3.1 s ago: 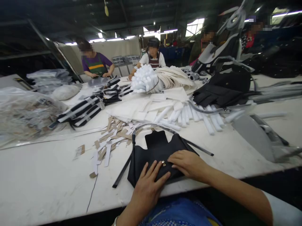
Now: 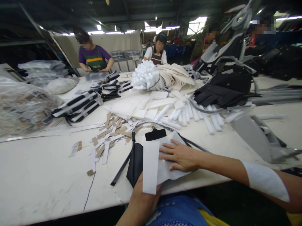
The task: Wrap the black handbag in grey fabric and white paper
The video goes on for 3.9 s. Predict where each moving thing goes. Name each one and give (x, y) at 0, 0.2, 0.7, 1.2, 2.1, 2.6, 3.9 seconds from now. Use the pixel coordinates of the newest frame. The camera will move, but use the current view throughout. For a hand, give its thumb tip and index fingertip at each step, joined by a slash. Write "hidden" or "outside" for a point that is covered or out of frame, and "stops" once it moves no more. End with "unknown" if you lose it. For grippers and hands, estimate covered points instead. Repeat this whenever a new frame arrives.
thin grey fabric sheet: (163, 162) (163, 161) (160, 160) (160, 158) (163, 157) (162, 159) (161, 156)
left hand: (160, 187)/(167, 178) (177, 203)/(187, 193) (150, 164)/(155, 152) (156, 168)/(163, 160) (163, 179)/(167, 163) (162, 180)/(165, 164) (162, 178)/(164, 162)
right hand: (169, 170)/(157, 158) (169, 170)/(157, 157) (170, 170)/(158, 154) (169, 169)/(159, 154) (175, 168)/(165, 158) (174, 168)/(165, 163) (174, 167)/(163, 157)

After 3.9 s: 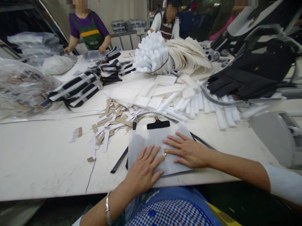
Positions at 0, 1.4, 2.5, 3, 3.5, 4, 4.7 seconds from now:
black handbag: (161, 149) (159, 136) (162, 147) (164, 152) (164, 156) stops
thin grey fabric sheet: (162, 151) (160, 140) (164, 149) (167, 155) (166, 160) (166, 160) (163, 160)
left hand: (161, 173)/(165, 157) (151, 140)/(151, 137) (161, 160)/(164, 145) (164, 169)/(166, 150) (165, 169)/(166, 151) (166, 173)/(160, 156) (164, 175)/(165, 169)
right hand: (175, 163)/(164, 152) (174, 136)/(170, 134) (170, 136)/(163, 132) (158, 121)/(159, 121) (167, 144)/(156, 143) (168, 156)/(161, 155) (169, 156)/(160, 150)

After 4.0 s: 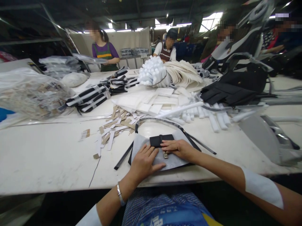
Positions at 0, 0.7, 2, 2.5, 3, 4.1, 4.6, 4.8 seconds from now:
left hand: (165, 165)/(160, 151) (164, 167)/(164, 162) (164, 166)/(168, 158) stops
right hand: (167, 152)/(161, 151) (168, 151)/(160, 146) (168, 151)/(162, 144) (165, 148)/(163, 148) (165, 148)/(163, 148) (165, 146)/(165, 148) (168, 150)/(166, 153) (169, 154)/(166, 157)

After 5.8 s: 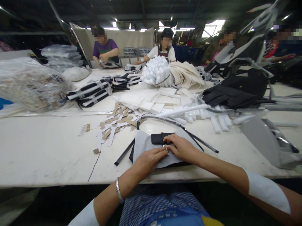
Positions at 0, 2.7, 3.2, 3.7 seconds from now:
left hand: (163, 157)/(169, 154) (72, 212)/(75, 203) (162, 166)/(168, 159) (166, 171)/(167, 163)

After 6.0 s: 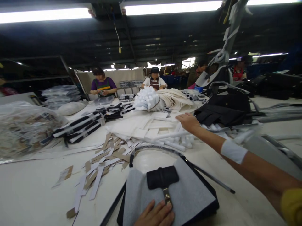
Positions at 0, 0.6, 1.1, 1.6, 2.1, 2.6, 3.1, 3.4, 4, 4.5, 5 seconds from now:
black handbag: hidden (162, 192) (162, 197) (162, 194) (166, 193) (168, 191) (165, 189) (168, 188) (167, 194) (168, 190) (169, 191)
thin grey fabric sheet: hidden (157, 203) (160, 205) (159, 200) (162, 203) (165, 200) (160, 195) (162, 194) (159, 198) (161, 196) (159, 196)
white rectangular padding sheet: hidden (164, 198) (155, 175) (158, 199) (161, 204) (169, 198) (164, 198) (167, 193) (165, 194) (166, 198) (167, 195)
white foam tube: (168, 136) (168, 136) (168, 136) (168, 136) (168, 136) (168, 136) (173, 130) outside (178, 225) hidden hidden
right hand: (181, 121)/(176, 119) (195, 218)/(182, 207) (183, 198)/(162, 180) (188, 209)/(164, 202) (188, 212)/(166, 205) (181, 151)/(176, 151) (198, 145)/(196, 137) outside/(234, 219) (203, 223)/(196, 221) (208, 211)/(193, 200) (213, 214)/(201, 204)

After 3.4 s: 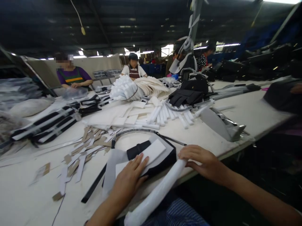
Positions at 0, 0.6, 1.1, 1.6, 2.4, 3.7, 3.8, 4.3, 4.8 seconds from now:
thin grey fabric sheet: (138, 160) (136, 164) (138, 163) (136, 163) (133, 167) hidden hidden (139, 161) (138, 161)
white rectangular padding sheet: (142, 159) (141, 160) (141, 162) (141, 160) (137, 164) hidden hidden (140, 161) (139, 158)
white foam tube: (157, 193) (150, 177) hidden hidden (174, 158) hidden hidden (173, 162) (171, 159)
left hand: (144, 175)/(148, 160) (143, 181)/(148, 159) (140, 174)/(149, 160) (151, 170)/(156, 158) (146, 172)/(154, 160) unknown
right hand: (185, 163)/(180, 158) (165, 169)/(161, 169) (168, 161)/(159, 158) (171, 162)/(163, 157) (171, 162)/(168, 157) (202, 115)/(197, 115) (190, 117)/(186, 117) (167, 127)/(164, 126) (165, 117)/(164, 117)

